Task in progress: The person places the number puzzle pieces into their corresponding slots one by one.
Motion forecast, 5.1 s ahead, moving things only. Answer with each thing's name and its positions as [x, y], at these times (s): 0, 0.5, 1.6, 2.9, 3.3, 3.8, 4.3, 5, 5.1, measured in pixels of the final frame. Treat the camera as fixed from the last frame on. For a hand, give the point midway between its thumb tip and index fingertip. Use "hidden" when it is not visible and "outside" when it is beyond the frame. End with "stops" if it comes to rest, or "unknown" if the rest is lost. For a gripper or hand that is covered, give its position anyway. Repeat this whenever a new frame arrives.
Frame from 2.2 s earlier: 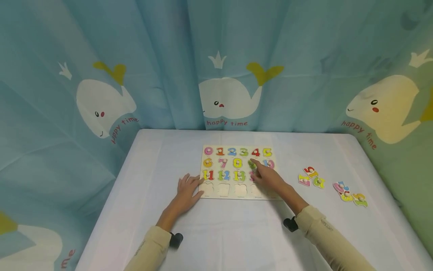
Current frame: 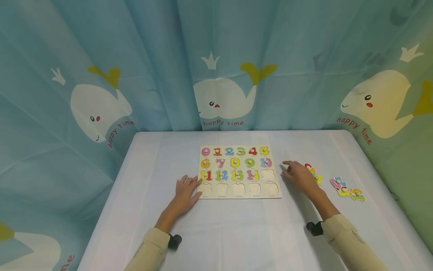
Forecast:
orange and red number 15 puzzle piece: [309, 167] hidden [307, 166] [284, 170] [277, 173] [272, 175] [267, 175] stops
right hand: [283, 170] [301, 166] [308, 163] [285, 168] [278, 169] [272, 170] stops

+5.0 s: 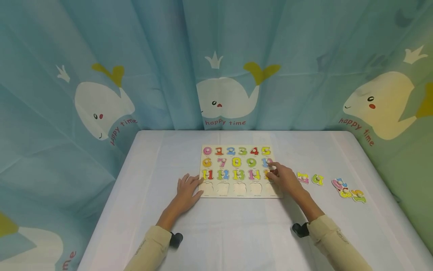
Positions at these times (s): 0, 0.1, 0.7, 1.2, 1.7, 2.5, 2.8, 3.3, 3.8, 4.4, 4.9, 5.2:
green and orange number 16 puzzle piece: [359, 196] [359, 196] [359, 196] [359, 196] [358, 195] [357, 193] [357, 193] [358, 195] [353, 192] [348, 190] [330, 185] [322, 183]
right hand: [270, 169] [272, 169] [310, 170] [341, 180] [348, 182] [360, 193] [360, 193] [363, 194] [356, 191] [352, 188] [334, 183] [325, 181]

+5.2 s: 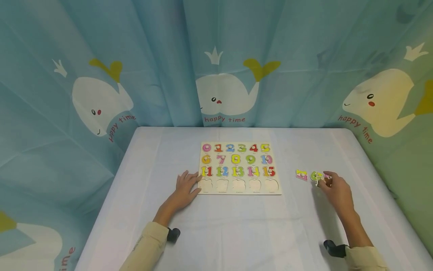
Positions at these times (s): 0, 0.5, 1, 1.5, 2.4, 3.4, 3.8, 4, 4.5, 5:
green and orange number 16 puzzle piece: [321, 181] [303, 176] [288, 174] [277, 174] [256, 172] [228, 181] [217, 182] [212, 183] [205, 183] [204, 184]
right hand: [323, 178] [306, 171] [290, 169] [279, 169] [255, 168] [225, 179] [214, 182] [208, 181] [202, 180] [200, 181]

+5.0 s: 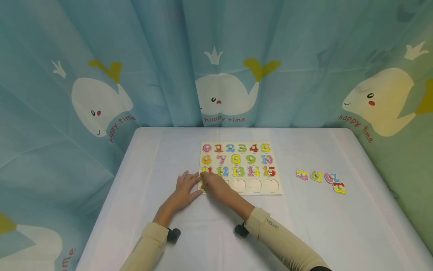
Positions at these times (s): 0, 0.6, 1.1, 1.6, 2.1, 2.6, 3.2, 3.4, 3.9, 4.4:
yellow and pink number 17 puzzle piece: [302, 175] [302, 175] [302, 175] [302, 175] [302, 175] [302, 175] [302, 174] [302, 173] [291, 167] [277, 168]
right hand: [200, 182] [208, 178] [239, 168] [273, 165] [302, 165] [311, 170] [304, 172] [304, 170] [293, 163] [278, 164]

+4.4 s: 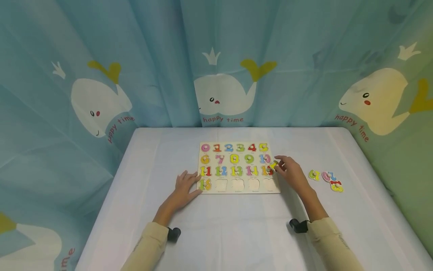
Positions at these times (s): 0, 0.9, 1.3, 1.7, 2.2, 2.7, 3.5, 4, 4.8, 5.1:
yellow and pink number 17 puzzle piece: [275, 166] [253, 172] [247, 175] [243, 178] [229, 184] [224, 186] stops
right hand: [276, 163] [253, 169] [247, 172] [241, 174] [229, 179] [223, 182] [218, 182] [229, 179] [303, 170] [324, 175]

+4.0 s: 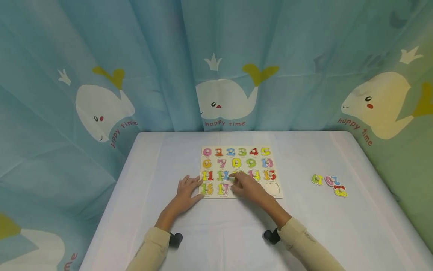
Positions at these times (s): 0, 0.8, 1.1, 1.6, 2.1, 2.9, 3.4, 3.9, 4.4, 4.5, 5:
red and yellow number 18 puzzle piece: [340, 191] [340, 191] [340, 190] [341, 189] [348, 192] [323, 182] [304, 180] [287, 177] [272, 177] [269, 178] [259, 183]
right hand: [231, 183] [306, 174] [327, 179] [343, 188] [351, 190] [326, 181] [305, 177] [286, 174] [272, 175] [269, 176] [258, 180]

